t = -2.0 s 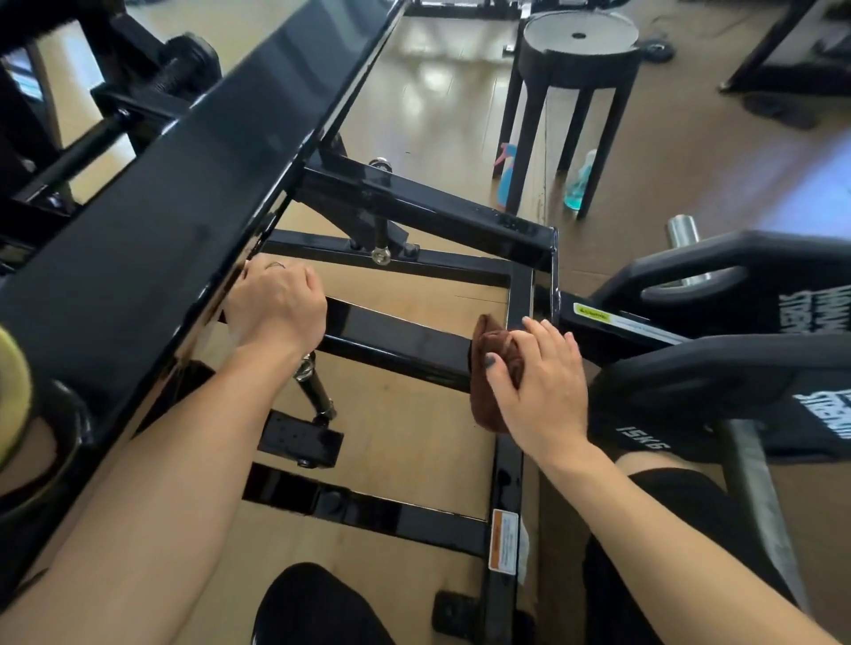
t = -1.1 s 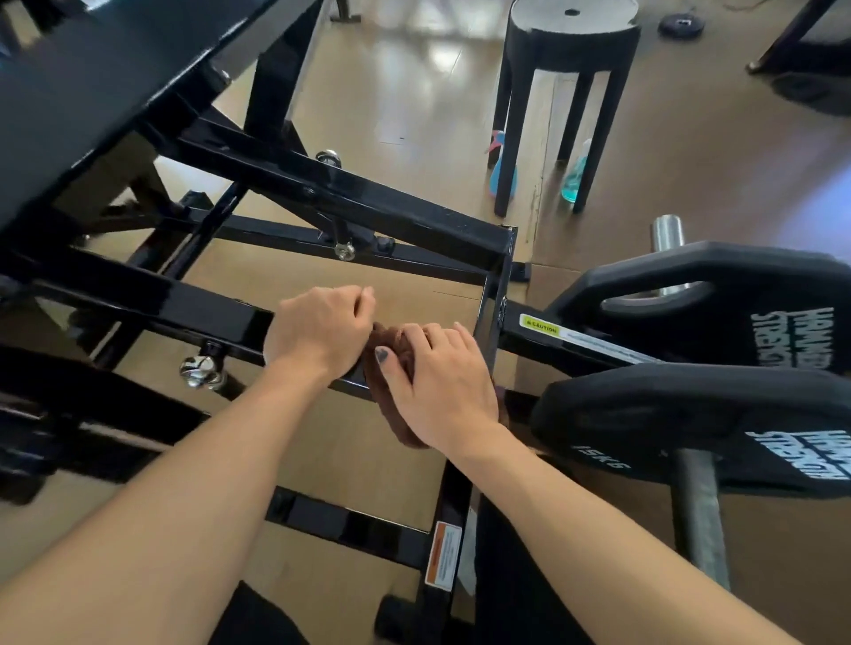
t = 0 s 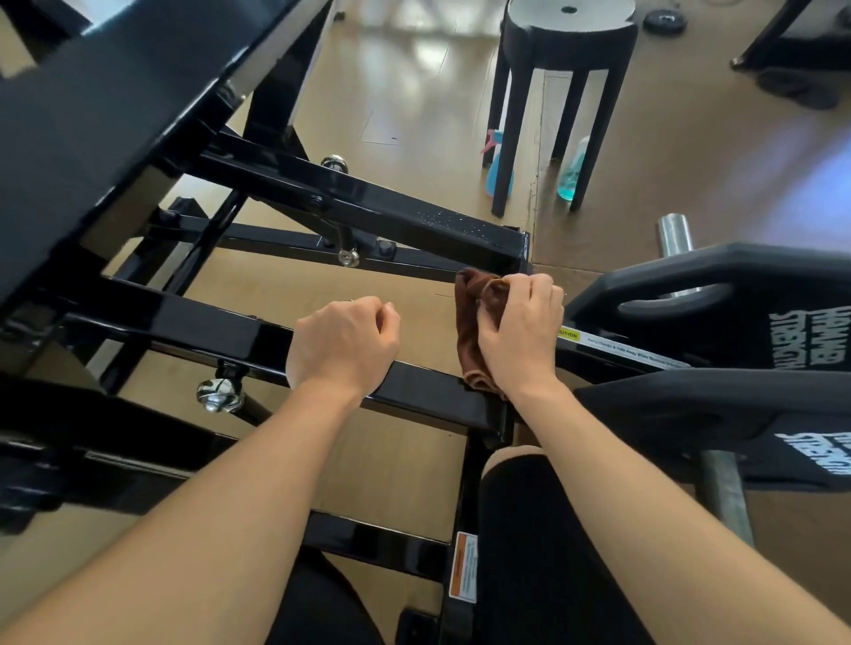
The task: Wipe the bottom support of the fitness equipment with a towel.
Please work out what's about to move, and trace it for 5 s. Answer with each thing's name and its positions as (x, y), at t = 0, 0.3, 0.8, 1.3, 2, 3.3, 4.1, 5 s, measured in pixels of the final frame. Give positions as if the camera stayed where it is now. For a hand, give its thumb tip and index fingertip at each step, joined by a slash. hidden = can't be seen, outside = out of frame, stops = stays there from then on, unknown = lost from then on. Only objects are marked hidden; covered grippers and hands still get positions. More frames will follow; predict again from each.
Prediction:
brown towel: (481, 327) (486, 361) (450, 226) (409, 227) (370, 217) (491, 266) (495, 355) (454, 467)
left hand: (387, 297)/(379, 330) (384, 297)/(377, 329) (388, 302)/(375, 336) (385, 305)/(370, 338) (385, 308)/(368, 339) (384, 300)/(374, 333) (390, 433)/(384, 390) (430, 566)/(425, 528)
right hand: (482, 299)/(503, 283) (488, 337)/(508, 316) (446, 195)/(460, 186) (403, 214)/(401, 190) (367, 202)/(361, 179) (480, 259)/(494, 235) (506, 341)/(512, 329) (457, 482)/(447, 457)

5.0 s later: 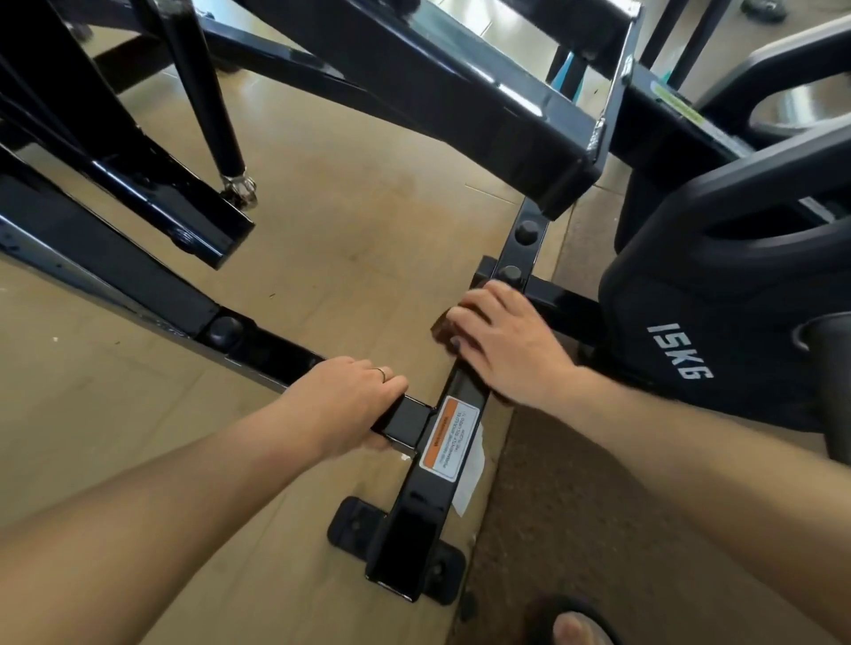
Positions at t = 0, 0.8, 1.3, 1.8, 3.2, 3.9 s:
brown towel: (459, 327) (463, 328) (403, 498) (403, 495) (426, 433) (382, 408)
left hand: (399, 436)/(403, 391) (396, 434)/(403, 389) (387, 424)/(399, 388) (380, 427)/(392, 385) (417, 424)/(419, 390) (398, 437)/(402, 392)
right hand: (459, 345)/(452, 316) (465, 331)/(462, 312) (385, 560)/(371, 528) (394, 565)/(375, 532) (451, 375)/(441, 338) (425, 374)/(412, 355)

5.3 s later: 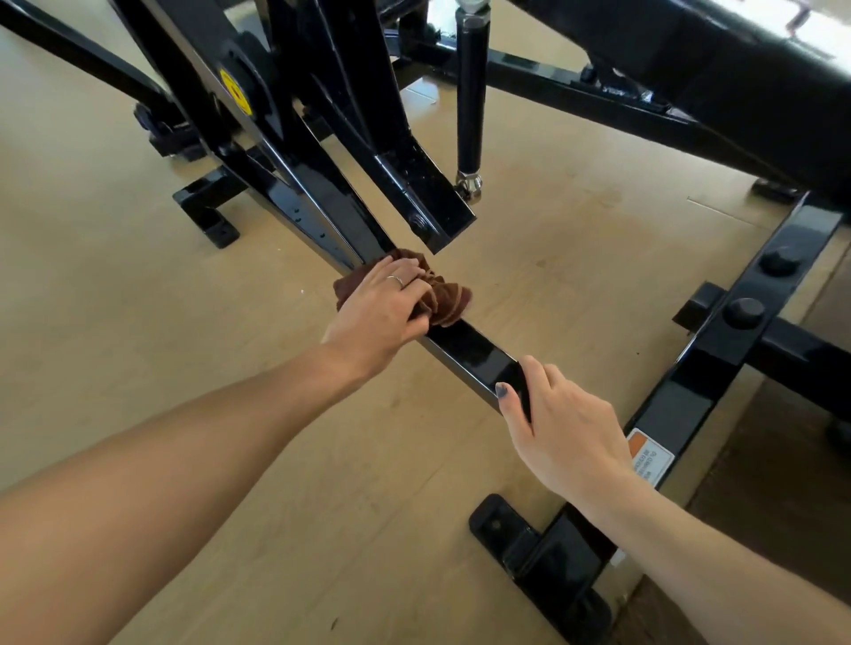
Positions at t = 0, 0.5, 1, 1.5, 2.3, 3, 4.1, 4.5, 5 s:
brown towel: (415, 293) (423, 294) (407, 289) (331, 177) (336, 222) (402, 101) (459, 189) (439, 230) (420, 195)
left hand: (427, 309)/(427, 285) (424, 300)/(426, 279) (352, 318)/(393, 277) (335, 199)/(327, 183) (318, 220)/(318, 216) (381, 129)/(386, 85) (435, 188)/(447, 153) (438, 265)/(477, 223) (425, 228)/(450, 179)

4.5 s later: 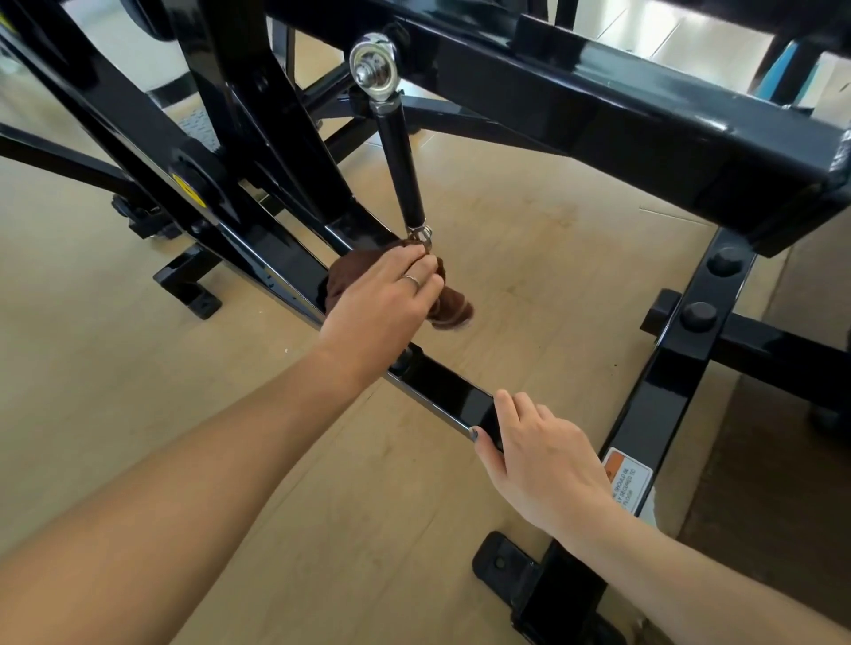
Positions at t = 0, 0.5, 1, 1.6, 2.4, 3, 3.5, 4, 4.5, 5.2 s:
brown towel: (396, 282) (373, 253) (393, 278) (228, 158) (224, 78) outside outside (292, 125) (343, 20) (352, 232)
left hand: (401, 314)/(430, 271) (383, 282)/(398, 235) (400, 306)/(428, 260) (176, 132)/(186, 133) (217, 91)/(216, 73) (194, 12)/outside outside (264, 133)/(262, 84) (291, 14)/outside (296, 259)/(339, 220)
right hand: (476, 424)/(497, 401) (472, 424)/(489, 397) (472, 428)/(489, 390) (394, 306)/(392, 231) (378, 327)/(371, 229) (390, 318)/(368, 233) (398, 317)/(371, 232) (392, 324)/(374, 231) (398, 321)/(376, 231) (387, 315)/(358, 244)

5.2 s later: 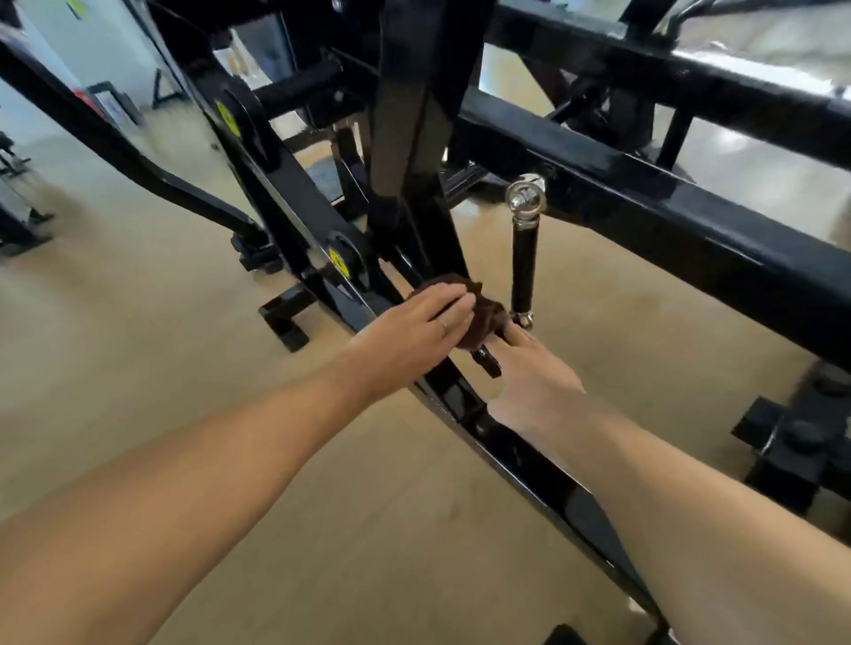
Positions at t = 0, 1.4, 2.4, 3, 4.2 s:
brown towel: (468, 313) (474, 397) (312, 261) (344, 226) (367, 246)
left hand: (416, 330)/(459, 301) (450, 414)/(479, 385) (299, 236)/(312, 206) (336, 181)/(336, 216) (364, 223)/(365, 209)
right hand: (491, 391)/(470, 322) (460, 370)/(492, 300) (385, 359)/(402, 285) (401, 361)/(406, 292) (409, 364)/(409, 292)

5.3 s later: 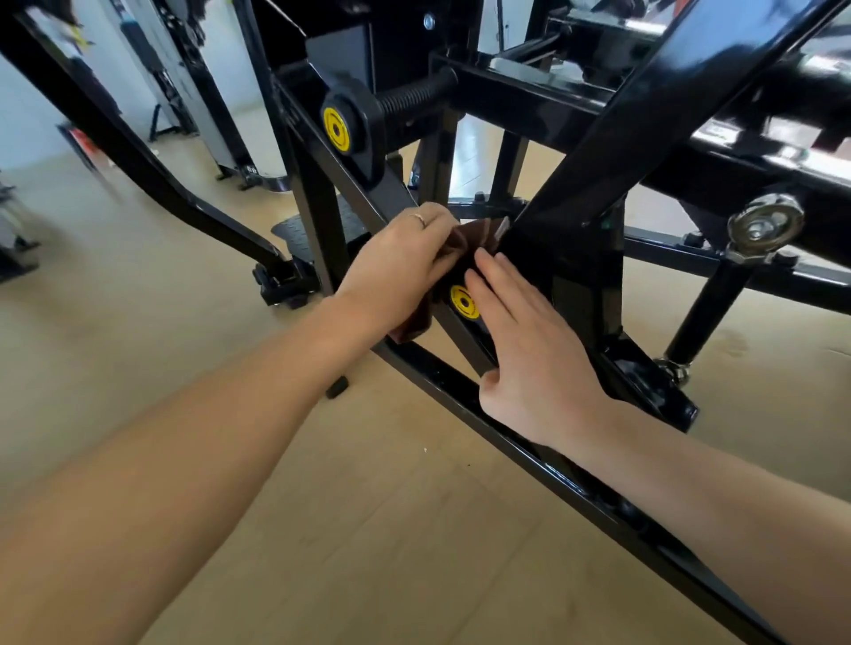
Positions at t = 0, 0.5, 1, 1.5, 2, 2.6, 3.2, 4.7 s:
brown towel: (449, 263) (452, 263) (476, 239) (455, 244) (457, 260) (342, 248) (422, 280) (372, 122)
left hand: (454, 248)/(455, 226) (492, 234)/(474, 236) (475, 229)/(460, 228) (457, 221)/(444, 220) (459, 233)/(451, 234) (344, 187)/(345, 217) (380, 255)/(392, 259) (372, 54)/(367, 72)
right hand: (486, 370)/(472, 269) (484, 374)/(470, 270) (489, 370)/(473, 273) (493, 363)/(474, 279) (462, 328)/(464, 267) (433, 314)/(453, 251) (439, 332)/(448, 261) (442, 342)/(456, 237)

